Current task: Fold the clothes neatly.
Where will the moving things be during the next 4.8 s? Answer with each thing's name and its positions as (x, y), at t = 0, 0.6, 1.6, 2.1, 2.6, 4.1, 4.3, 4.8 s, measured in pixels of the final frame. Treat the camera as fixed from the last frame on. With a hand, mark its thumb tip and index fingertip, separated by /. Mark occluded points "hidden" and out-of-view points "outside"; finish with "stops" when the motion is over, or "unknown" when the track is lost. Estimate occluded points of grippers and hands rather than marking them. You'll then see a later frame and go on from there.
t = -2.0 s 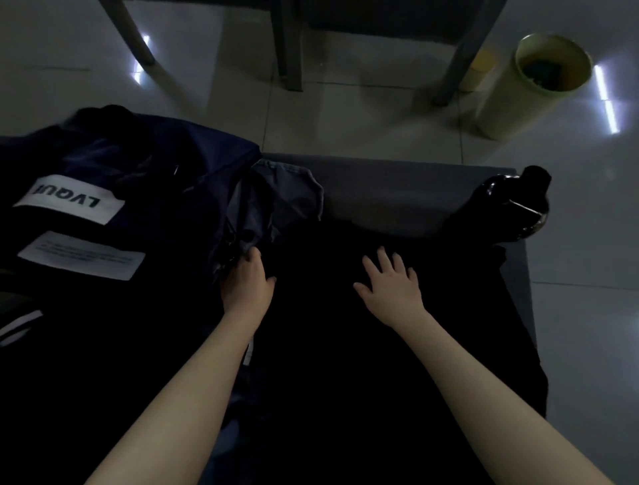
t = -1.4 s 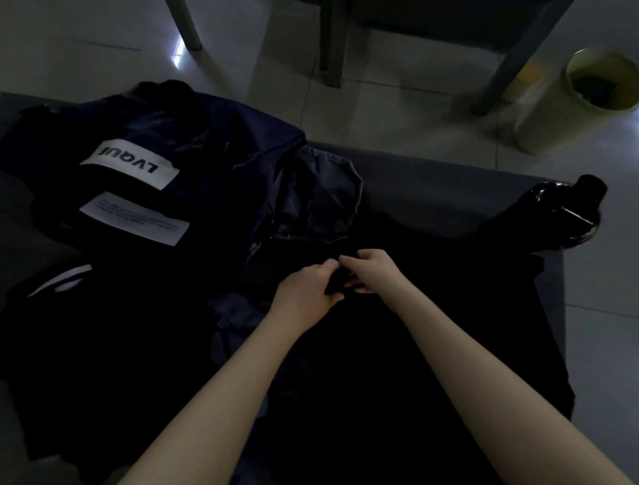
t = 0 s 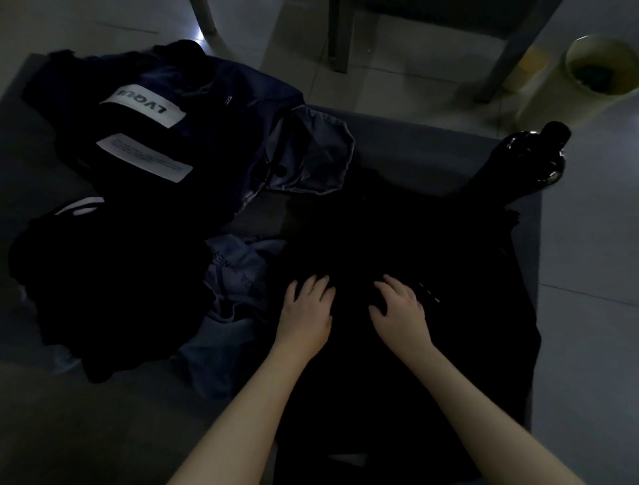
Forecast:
plain black T-shirt: (399, 320) (392, 331) (402, 342) (407, 321) (402, 310) (404, 388) stops
left hand: (332, 309)/(335, 280) (300, 367)/(286, 335) (285, 417)/(292, 410) (311, 301)/(300, 283) (333, 390)/(329, 351) outside/(280, 471) (229, 474)/(253, 448) (215, 445)/(235, 424)
right hand: (372, 302)/(377, 275) (407, 401)/(416, 370) (481, 462)/(484, 455) (491, 387)/(516, 367) (453, 406)/(489, 373) outside outside outside

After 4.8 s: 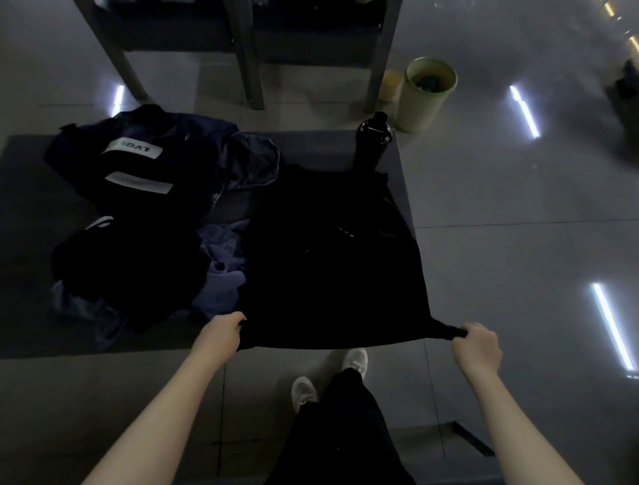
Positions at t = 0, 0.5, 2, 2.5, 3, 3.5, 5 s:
plain black T-shirt: (334, 262) (336, 240) (332, 241) (335, 250) (339, 241) (336, 231) (329, 231)
left hand: (237, 323)/(245, 316) (256, 258)/(248, 259) (254, 309)/(259, 294) (253, 295)/(267, 295) (259, 232)/(258, 231) (251, 202)/(253, 199) (283, 237)/(271, 218)
right hand: (465, 342)/(456, 339) (458, 264)/(452, 270) (409, 314)/(411, 292) (433, 311)/(427, 305) (442, 251)/(437, 249) (425, 208)/(422, 210) (361, 247)/(375, 227)

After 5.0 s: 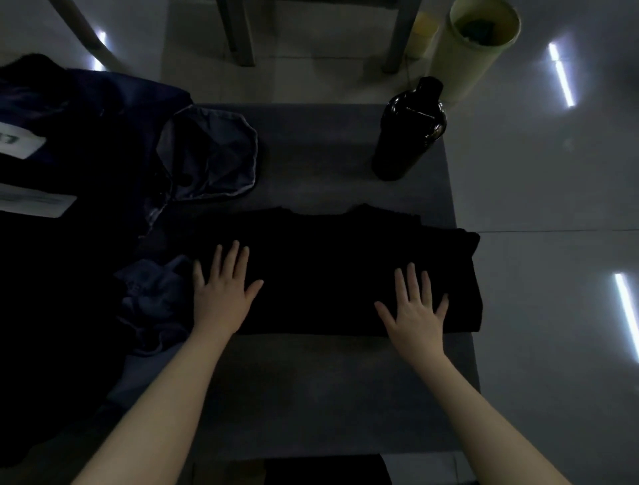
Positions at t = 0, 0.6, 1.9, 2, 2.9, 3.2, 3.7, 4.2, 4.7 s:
plain black T-shirt: (329, 272) (336, 276) (359, 281) (359, 281) (347, 273) (345, 270) (332, 297) (327, 298) (321, 309)
left hand: (258, 279)/(240, 246) (240, 294)/(231, 309) (348, 326)/(330, 307) (331, 320)/(327, 286) (319, 304)/(313, 260) (333, 287)/(333, 244) (309, 242)/(307, 236) (306, 263)/(292, 211) (324, 260)/(317, 226)
right hand: (378, 300)/(401, 267) (373, 313)/(390, 273) (389, 294)/(395, 267) (376, 309)/(392, 282) (370, 295)/(398, 256) (387, 211)/(405, 209) (387, 292)/(370, 282) (362, 284)/(362, 282) (375, 296)/(393, 267)

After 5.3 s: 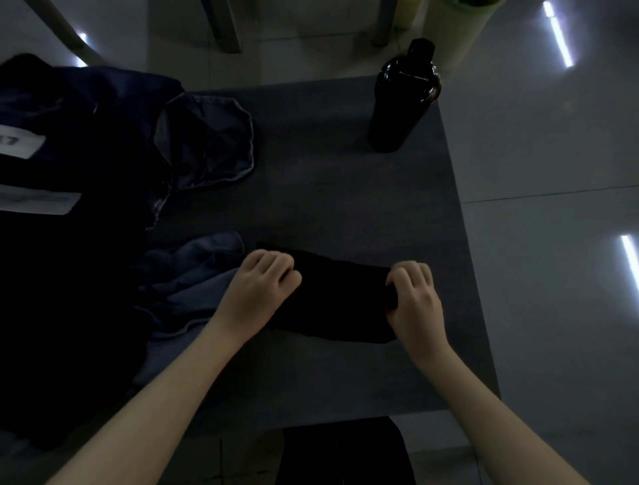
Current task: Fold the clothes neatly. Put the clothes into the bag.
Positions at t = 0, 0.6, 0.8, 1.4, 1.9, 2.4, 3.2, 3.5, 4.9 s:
plain black T-shirt: (332, 298) (323, 311) (329, 311) (332, 300) (336, 292) (339, 283) (133, 210) (26, 189) outside
navy duffel bag with white labels: (72, 155) (72, 155) (72, 155) (72, 155) (72, 155) (72, 155) (72, 155) (75, 160) (52, 124)
left hand: (283, 275)/(289, 277) (301, 341)/(293, 330) (316, 345)/(322, 303) (328, 331)/(309, 286) (334, 321)/(306, 284) (315, 307)/(286, 273) (36, 223)/(71, 208) outside outside
right hand: (394, 298)/(390, 286) (372, 345)/(376, 331) (388, 331)/(382, 326) (357, 313)/(358, 281) (361, 277)/(407, 269) (340, 275)/(358, 251) (142, 210)/(126, 166) (56, 186)/(42, 149) outside

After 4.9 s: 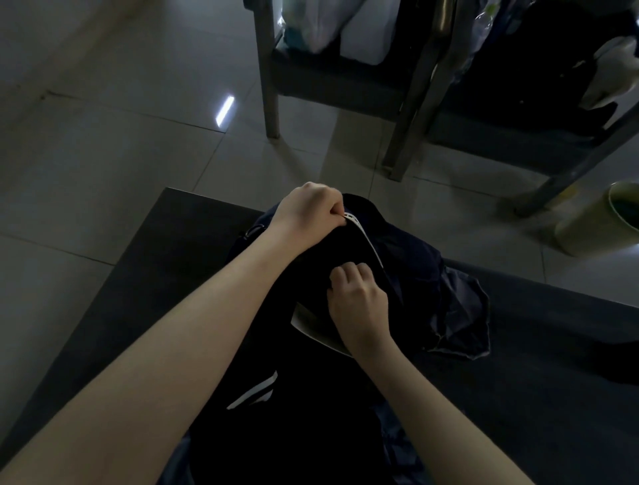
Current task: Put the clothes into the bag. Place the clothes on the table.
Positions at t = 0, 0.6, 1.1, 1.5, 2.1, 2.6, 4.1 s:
black T-shirt with white sleeve stripes: (285, 425) (285, 425) (285, 425) (285, 425) (285, 425) (307, 458) outside
navy duffel bag with white labels: (354, 268) (350, 280) (342, 289) (344, 290) (343, 290) (347, 296) (347, 296)
left hand: (344, 214)/(338, 213) (323, 261)/(319, 258) (318, 349)/(314, 326) (314, 332)/(314, 326) (301, 358)/(306, 349) (297, 419)/(280, 387) outside
right hand: (340, 290)/(340, 287) (386, 335)/(391, 328) (342, 383)/(354, 374) (370, 333)/(384, 303) (379, 326)/(393, 313) (338, 430)/(341, 417) outside

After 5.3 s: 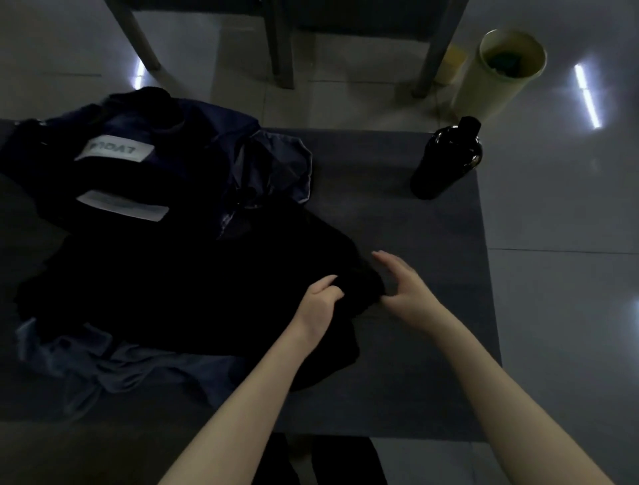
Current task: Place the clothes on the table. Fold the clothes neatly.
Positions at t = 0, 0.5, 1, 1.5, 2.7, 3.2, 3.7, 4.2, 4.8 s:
black T-shirt with white sleeve stripes: (240, 290) (239, 308) (285, 308) (299, 366) outside (389, 433) (394, 335) (374, 284) (370, 297)
left hand: (340, 293)/(355, 292) (279, 283)/(292, 260) (276, 238)/(283, 247) (186, 218)/(191, 241) (373, 390)/(380, 428) (310, 296)/(302, 274) (318, 212)/(319, 221) (313, 169)/(313, 160) (344, 294)/(334, 268)
right hand: (376, 299)/(372, 256) (378, 270)/(382, 282) (480, 288)/(468, 274) outside outside (582, 414)/(590, 401) (539, 267)/(529, 262) (489, 211)/(495, 209) (400, 304)/(424, 279)

